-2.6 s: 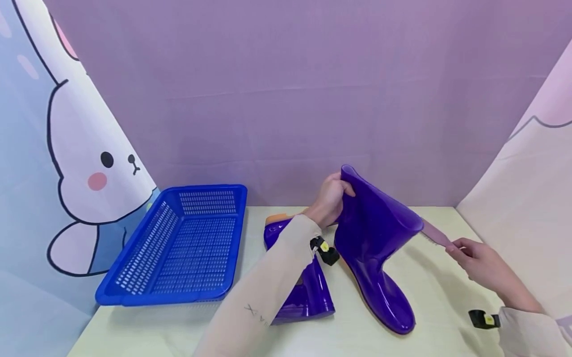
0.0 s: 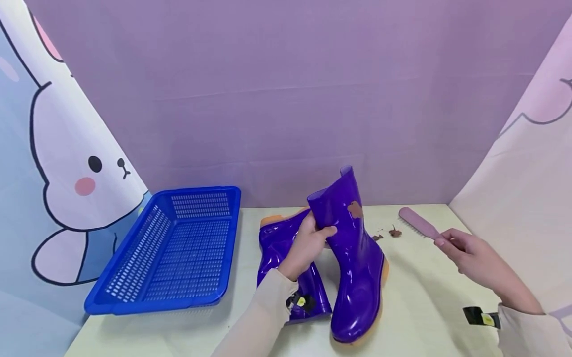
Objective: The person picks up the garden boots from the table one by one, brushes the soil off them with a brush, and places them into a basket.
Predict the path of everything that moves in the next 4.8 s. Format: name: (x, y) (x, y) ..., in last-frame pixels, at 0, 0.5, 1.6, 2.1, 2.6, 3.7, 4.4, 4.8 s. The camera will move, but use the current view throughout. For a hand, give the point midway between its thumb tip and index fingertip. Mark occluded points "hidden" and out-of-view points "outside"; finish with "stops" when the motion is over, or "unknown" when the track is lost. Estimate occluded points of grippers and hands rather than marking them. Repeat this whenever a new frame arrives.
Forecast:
pink cleaning brush: (425, 227) (394, 224) (346, 220) (347, 222) (361, 210) (354, 216) (366, 210) (347, 227)
left hand: (333, 218) (324, 212) (318, 208) stops
right hand: (436, 245) (401, 242) (355, 234) (355, 238) (367, 229) (365, 236) (371, 227) (358, 244)

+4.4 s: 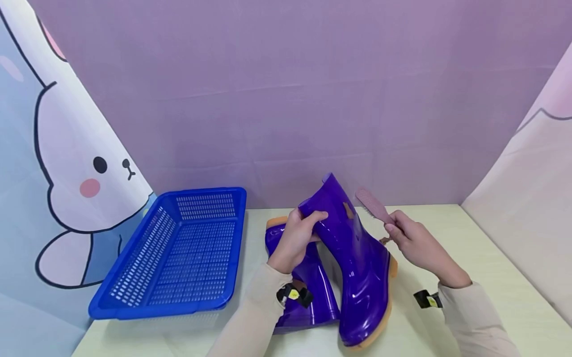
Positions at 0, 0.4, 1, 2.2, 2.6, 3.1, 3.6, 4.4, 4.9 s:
pink cleaning brush: (378, 210) (358, 229) (378, 211) (380, 211) (378, 212) (377, 215) (364, 217) (395, 206) (396, 203)
left hand: (325, 210) (325, 210) (325, 210) (325, 210) (325, 210) (325, 210) (324, 210) (326, 211) (346, 236)
right hand: (383, 228) (370, 247) (385, 229) (391, 230) (390, 231) (387, 232) (377, 235) (403, 222) (406, 221)

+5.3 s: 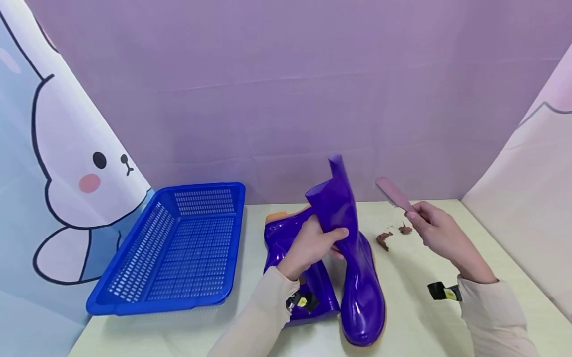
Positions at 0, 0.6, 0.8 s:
purple rubber boot: (353, 250) (300, 200) (278, 195)
left hand: (343, 222) (283, 181) (260, 181)

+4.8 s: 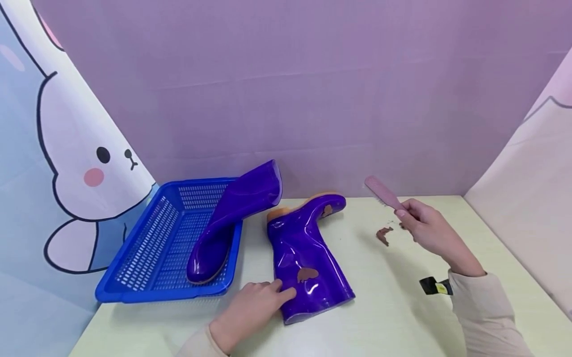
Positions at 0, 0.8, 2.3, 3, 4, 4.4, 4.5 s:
purple rubber boot: (302, 251) (314, 212) (320, 215) (316, 210) stops
pink cleaning brush: (387, 195) (400, 189) (394, 192) (384, 192) (337, 199) (332, 208) (329, 209)
left hand: (285, 300) (315, 217) (311, 225) (293, 197) (294, 189) stops
right hand: (396, 214) (405, 208) (401, 210) (391, 212) (347, 217) (343, 227) (343, 228)

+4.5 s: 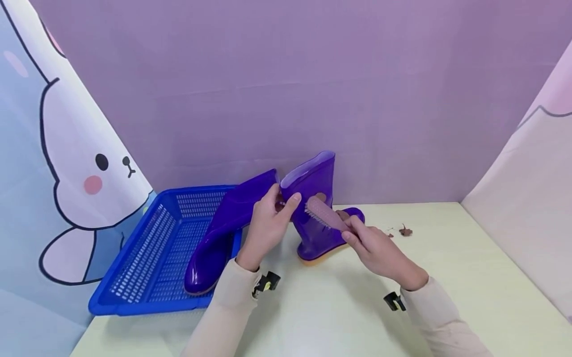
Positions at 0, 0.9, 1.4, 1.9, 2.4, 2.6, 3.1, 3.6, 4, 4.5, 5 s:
pink cleaning brush: (331, 217) (329, 221) (339, 214) (342, 212) (332, 219) (335, 215) (346, 207) (333, 216) (344, 209) (328, 219) (337, 213)
right hand: (344, 237) (340, 237) (353, 227) (356, 226) (345, 234) (350, 230) (358, 223) (348, 232) (357, 224) (344, 233) (352, 228)

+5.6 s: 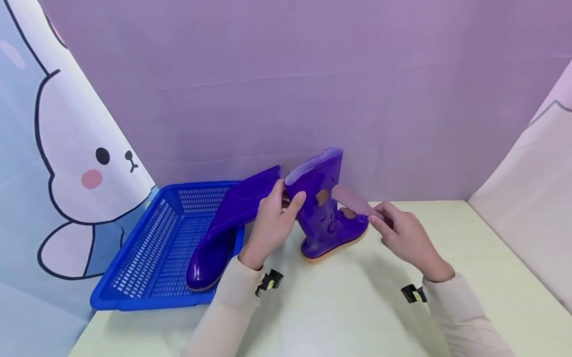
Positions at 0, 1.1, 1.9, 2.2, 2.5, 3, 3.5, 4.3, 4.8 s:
pink cleaning brush: (357, 204) (351, 208) (338, 209) (344, 206) (348, 205) (336, 210) (343, 204) (337, 211) (346, 203)
right hand: (368, 220) (368, 220) (353, 227) (359, 221) (362, 219) (351, 227) (355, 222) (352, 231) (358, 222)

